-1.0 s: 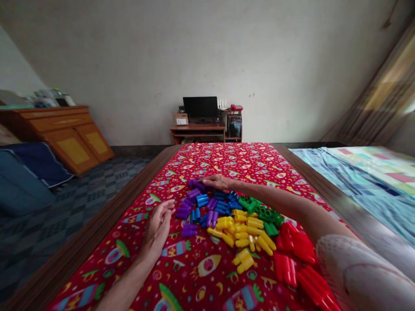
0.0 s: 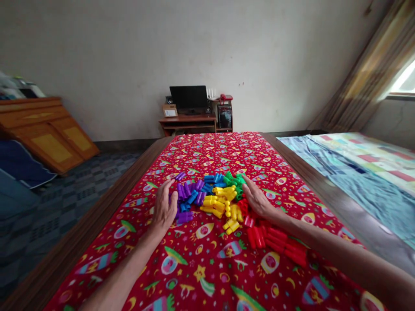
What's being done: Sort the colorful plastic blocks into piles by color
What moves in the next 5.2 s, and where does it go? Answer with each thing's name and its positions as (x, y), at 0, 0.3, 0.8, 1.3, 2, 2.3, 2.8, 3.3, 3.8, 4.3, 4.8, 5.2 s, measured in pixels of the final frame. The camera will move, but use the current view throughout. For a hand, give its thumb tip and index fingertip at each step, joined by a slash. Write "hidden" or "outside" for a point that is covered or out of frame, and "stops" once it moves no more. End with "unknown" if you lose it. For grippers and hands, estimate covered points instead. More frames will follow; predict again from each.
pile of colorful plastic blocks: (217, 199) (204, 207) (208, 210) (182, 200) (173, 216) (175, 218) (181, 216) (187, 210) (184, 210) (190, 215) (194, 213) (197, 211)
left hand: (175, 191)/(175, 181) (173, 192)/(175, 181) (201, 210)/(212, 197) (205, 210)/(211, 196) (154, 180)/(155, 173) (177, 166)/(179, 166) (190, 262)/(204, 224) (182, 210)/(180, 189) (144, 215)/(143, 197) (179, 190)/(172, 173) (167, 176)/(175, 176) (187, 156)/(192, 156)
right hand: (241, 188)/(239, 177) (222, 189)/(214, 179) (248, 248)/(239, 214) (217, 170)/(215, 164) (203, 173)/(199, 169) (216, 169)/(213, 167) (195, 167)/(196, 175) (199, 177)/(193, 179) (206, 180)/(201, 178) (190, 196)/(181, 191) (220, 168)/(216, 170) (221, 166)/(217, 168)

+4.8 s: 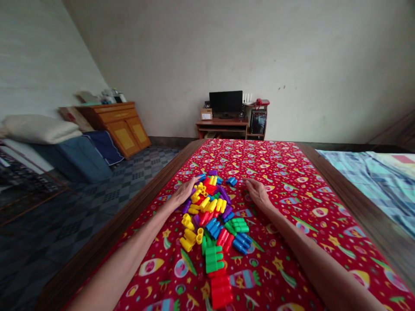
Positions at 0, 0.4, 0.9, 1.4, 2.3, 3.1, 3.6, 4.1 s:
pile of colorful plastic blocks: (213, 218) (216, 216) (220, 221) (226, 224) (249, 227) (254, 214) (260, 220) (268, 229)
left hand: (194, 179)/(201, 179) (215, 163)/(219, 163) (214, 188)/(221, 182) (203, 193)/(208, 186) outside/(234, 249) (230, 169)/(231, 168) (273, 171)/(276, 177) (288, 221)/(293, 211)
right hand: (244, 180)/(240, 181) (247, 179)/(242, 179) (259, 174)/(251, 175) (269, 176)/(267, 184) (295, 194)/(289, 195) (294, 191)/(290, 199) (296, 188)/(290, 196) (295, 187)/(285, 192)

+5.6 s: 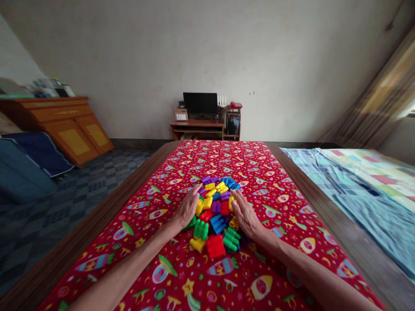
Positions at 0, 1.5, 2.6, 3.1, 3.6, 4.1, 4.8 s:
blue plastic block: hidden (228, 196) (273, 166) (276, 169) stops
blue plastic block: hidden hidden (234, 196) (242, 175) (274, 172) stops
blue plastic block: hidden (214, 192) (214, 192) (214, 192) (214, 192) (213, 192) (273, 176)
left hand: (197, 195)/(202, 186) (192, 185)/(194, 189) (191, 190)/(195, 191) stops
right hand: (234, 203)/(230, 192) (231, 200)/(224, 196) (270, 167)/(267, 167) (245, 180)/(244, 181) (277, 171)/(279, 173) (214, 195)/(211, 195) (277, 173)/(277, 175)

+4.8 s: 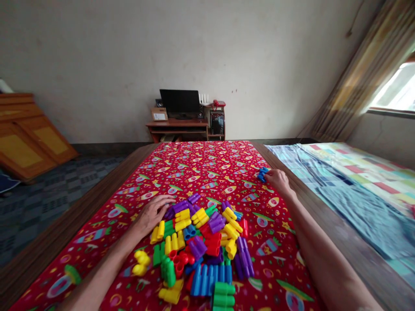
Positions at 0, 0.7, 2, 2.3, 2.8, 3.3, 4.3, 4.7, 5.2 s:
purple plastic block: (193, 199) (193, 199) (224, 178) stops
purple three-peg plastic block: hidden hidden (200, 212) (200, 212) (189, 206) (232, 174) (236, 168) (231, 170) (232, 172)
yellow plastic block: hidden (187, 209) (183, 211) (180, 209) (172, 206) stops
left hand: (169, 205)/(175, 206) (170, 204)/(175, 203) (188, 216)/(191, 207) (187, 213)/(187, 207) (184, 207)/(183, 202) (184, 205)/(183, 204) (182, 206)/(184, 202) (183, 206)/(184, 204) (183, 206)/(183, 205)
right hand: (266, 174)/(265, 176) (199, 227)/(191, 220) (230, 179)/(224, 177) (234, 174)/(229, 170) (193, 207)/(192, 207) (229, 174)/(230, 172) (225, 191)/(222, 187) (228, 176)/(225, 167) unknown

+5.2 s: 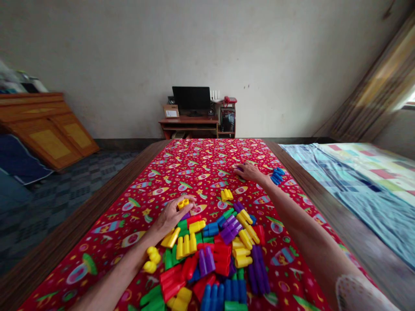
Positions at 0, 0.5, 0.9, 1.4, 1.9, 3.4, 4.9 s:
small purple plastic block: (239, 207) (239, 207) (246, 179) (248, 181) (250, 184) stops
purple three-peg plastic block: (231, 229) (231, 229) (231, 229) (231, 229) (228, 216) (241, 179) (245, 179)

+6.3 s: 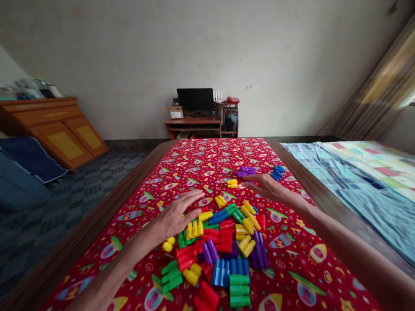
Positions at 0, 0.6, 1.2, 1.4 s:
pile of colorful plastic blocks: (219, 244) (216, 228) (209, 227) (211, 226)
left hand: (200, 213)/(205, 198) (218, 256)/(230, 244) (201, 211)/(201, 205) (195, 214)/(198, 205)
right hand: (247, 186)/(243, 182) (234, 231)/(227, 207) (219, 238)/(219, 234) (237, 194)/(233, 192)

